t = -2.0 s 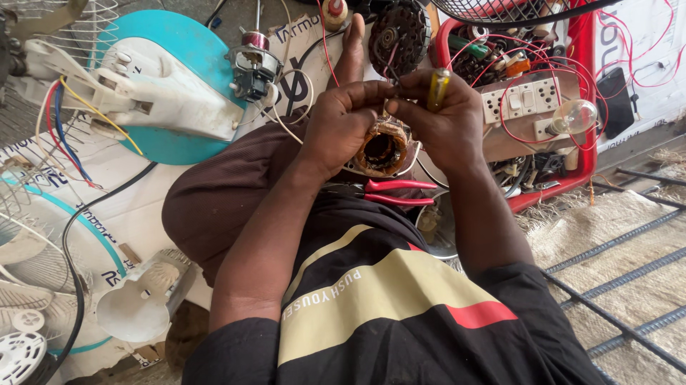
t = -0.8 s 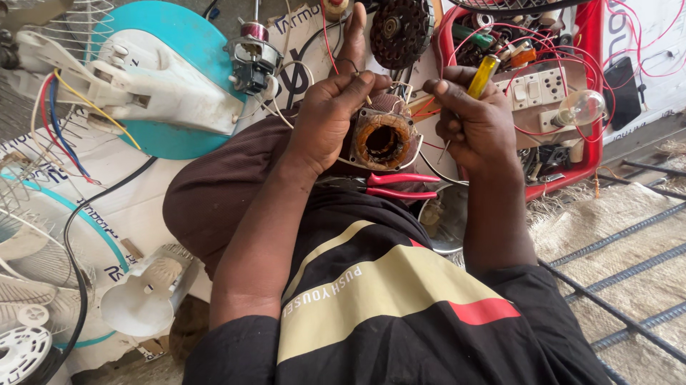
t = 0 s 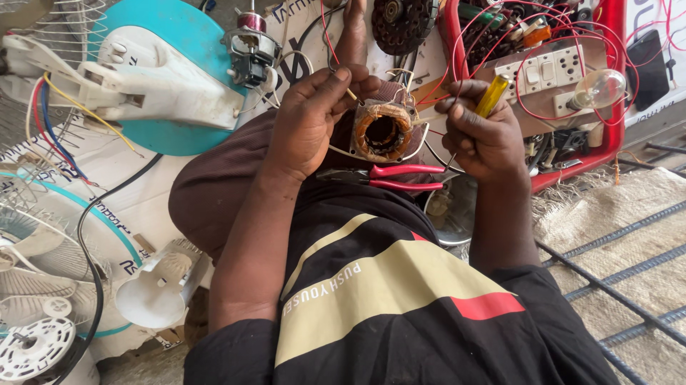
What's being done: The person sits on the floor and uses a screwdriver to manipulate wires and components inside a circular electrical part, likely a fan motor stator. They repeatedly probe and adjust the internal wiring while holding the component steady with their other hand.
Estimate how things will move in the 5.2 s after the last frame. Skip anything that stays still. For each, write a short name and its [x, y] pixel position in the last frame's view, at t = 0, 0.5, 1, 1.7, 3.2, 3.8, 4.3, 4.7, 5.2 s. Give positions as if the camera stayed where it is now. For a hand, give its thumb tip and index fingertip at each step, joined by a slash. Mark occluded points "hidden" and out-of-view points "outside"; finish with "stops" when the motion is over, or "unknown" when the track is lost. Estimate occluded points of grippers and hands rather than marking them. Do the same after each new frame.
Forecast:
yellow-handled tester screwdriver: [489, 102] [489, 140] [484, 127] [461, 121] [500, 113] [473, 122] [482, 120] [465, 113] [473, 112]
copper-wound motor stator with lead wires: [384, 133] [385, 133] [385, 131] [386, 131] [404, 112] [407, 117] [407, 122] [402, 132] [397, 134]
left hand: [341, 74]/[362, 75] [333, 93]/[351, 88] [315, 100]/[328, 100] [316, 107]/[329, 112] [399, 116]/[372, 121] [411, 127]/[373, 123] [404, 140]/[367, 126] [397, 148]/[366, 128] [390, 148]/[362, 127]
right hand: [459, 111]/[458, 90] [460, 154]/[462, 130] [464, 136]/[462, 116] [440, 126]/[437, 113] [497, 119]/[502, 98] [441, 123]/[441, 118] [451, 117]/[448, 116] [436, 108]/[438, 111] [448, 114]/[443, 114]

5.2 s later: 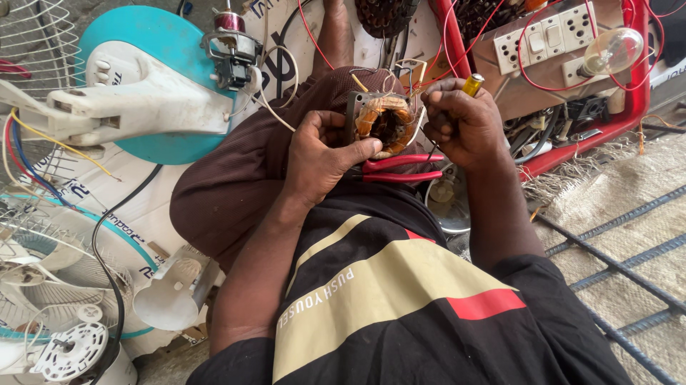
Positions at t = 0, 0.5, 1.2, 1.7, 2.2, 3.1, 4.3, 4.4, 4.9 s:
yellow-handled tester screwdriver: [468, 91] [462, 93] [450, 89] [451, 84] [446, 88] [435, 73] [455, 59] [447, 58] [442, 48]
copper-wound motor stator with lead wires: [384, 125] [383, 124] [371, 123] [368, 120] [369, 128] stops
left hand: [374, 142]/[347, 120] [373, 141]/[348, 119] [357, 140]/[346, 119] [335, 120]/[321, 97] [393, 38]/[370, 2] [355, 57]/[343, 20] [364, 63]/[355, 24] [368, 63]/[359, 23] [375, 64]/[362, 28]
right hand: [441, 97]/[435, 96] [438, 95]/[434, 102] [426, 93]/[422, 99] [422, 91]/[414, 89] [408, 95]/[404, 93] [396, 86]/[392, 69] [410, 68]/[411, 51] [401, 68]/[401, 49] [393, 54]/[398, 29]

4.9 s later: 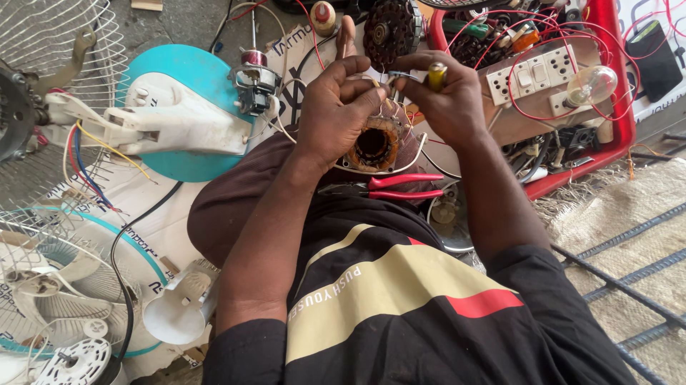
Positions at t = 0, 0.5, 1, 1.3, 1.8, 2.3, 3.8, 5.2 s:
yellow-handled tester screwdriver: [436, 78] [432, 95] [450, 106] [452, 113] [456, 116] [461, 127] [470, 136] [452, 133]
left hand: [380, 91]/[369, 63] [381, 90]/[365, 64] [373, 98]/[352, 50] [370, 102]/[338, 65] [368, 111]/[359, 82] [377, 134]/[374, 103] [364, 99]/[365, 93] [368, 87]/[368, 85]
right hand: [396, 83]/[400, 64] [396, 104]/[397, 103] [424, 114]/[424, 106] [425, 122]/[428, 109] [426, 126]/[431, 112] [426, 134]/[423, 120] [434, 141]/[434, 126] [407, 135]/[411, 124]

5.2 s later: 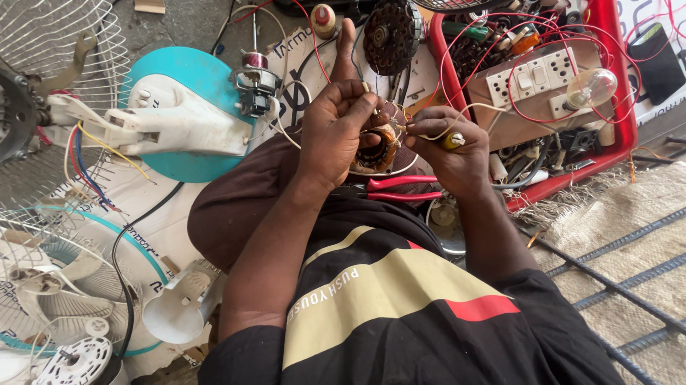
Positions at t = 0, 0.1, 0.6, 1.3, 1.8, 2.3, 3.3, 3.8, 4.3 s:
yellow-handled tester screwdriver: [452, 141] [448, 141] [429, 140] [435, 139] [435, 151] [437, 115] [436, 101] [426, 101] [419, 99]
left hand: [368, 95]/[369, 92] [369, 94]/[370, 92] [375, 97]/[377, 96] [375, 107]/[376, 105] [380, 121]/[381, 117] [382, 121]/[385, 114] [381, 128]/[381, 127] [373, 136]/[377, 129] [377, 143]/[380, 136]
right hand: [407, 142]/[412, 131] [403, 142]/[408, 131] [392, 135]/[396, 118] [399, 134]/[406, 127] [402, 149]/[405, 139] [404, 123]/[404, 110] [404, 118]/[398, 102] [394, 109]/[393, 99] [387, 106]/[390, 103]

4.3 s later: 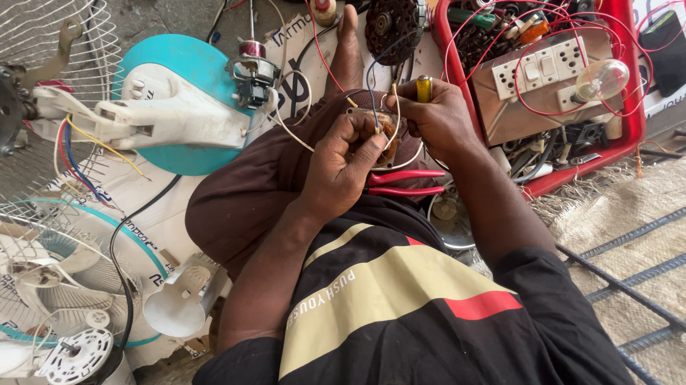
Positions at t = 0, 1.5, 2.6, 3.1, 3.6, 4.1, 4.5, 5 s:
yellow-handled tester screwdriver: [423, 92] [439, 80] [456, 110] [445, 91] [432, 91] [453, 110] [453, 114] [426, 126]
left hand: [379, 140]/[382, 133] [365, 149]/[364, 127] [351, 129]/[347, 121] [353, 94]/[352, 90] [353, 80]/[354, 78] [356, 81]/[355, 77] [360, 100]/[358, 97] [354, 116]/[354, 111]
right hand: [390, 99]/[392, 96] [414, 78]/[408, 79] [444, 107]/[435, 96] [423, 89]/[418, 84] [407, 88]/[406, 91] [429, 106]/[430, 106] [425, 116]/[424, 111] [385, 142]/[387, 115]

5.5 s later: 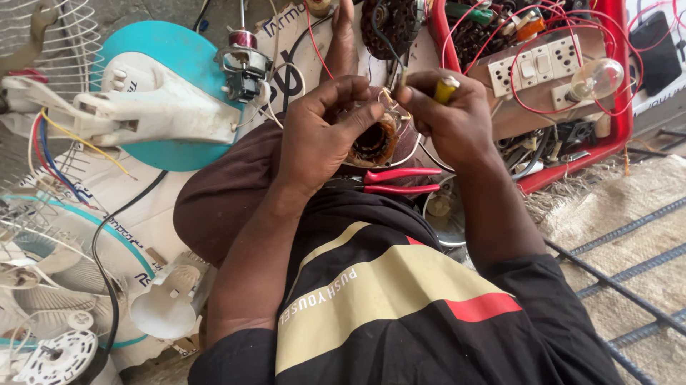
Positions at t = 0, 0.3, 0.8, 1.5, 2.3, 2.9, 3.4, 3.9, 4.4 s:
yellow-handled tester screwdriver: [445, 91] [463, 106] [420, 146] [441, 139] [492, 110] [462, 110] [423, 108] [398, 106] [387, 74]
left hand: [379, 107]/[371, 85] [364, 111]/[358, 94] [335, 137]/[328, 119] [357, 156]/[346, 122] [339, 112]/[338, 100] [333, 110]/[333, 100] [337, 100]/[339, 92] stops
right hand: [402, 90]/[400, 88] [422, 113]/[420, 107] [396, 155]/[397, 143] [417, 142]/[418, 130] [446, 115]/[450, 101] [430, 113]/[431, 105] [385, 119]/[389, 104] [366, 117]/[371, 104] [359, 92]/[380, 76]

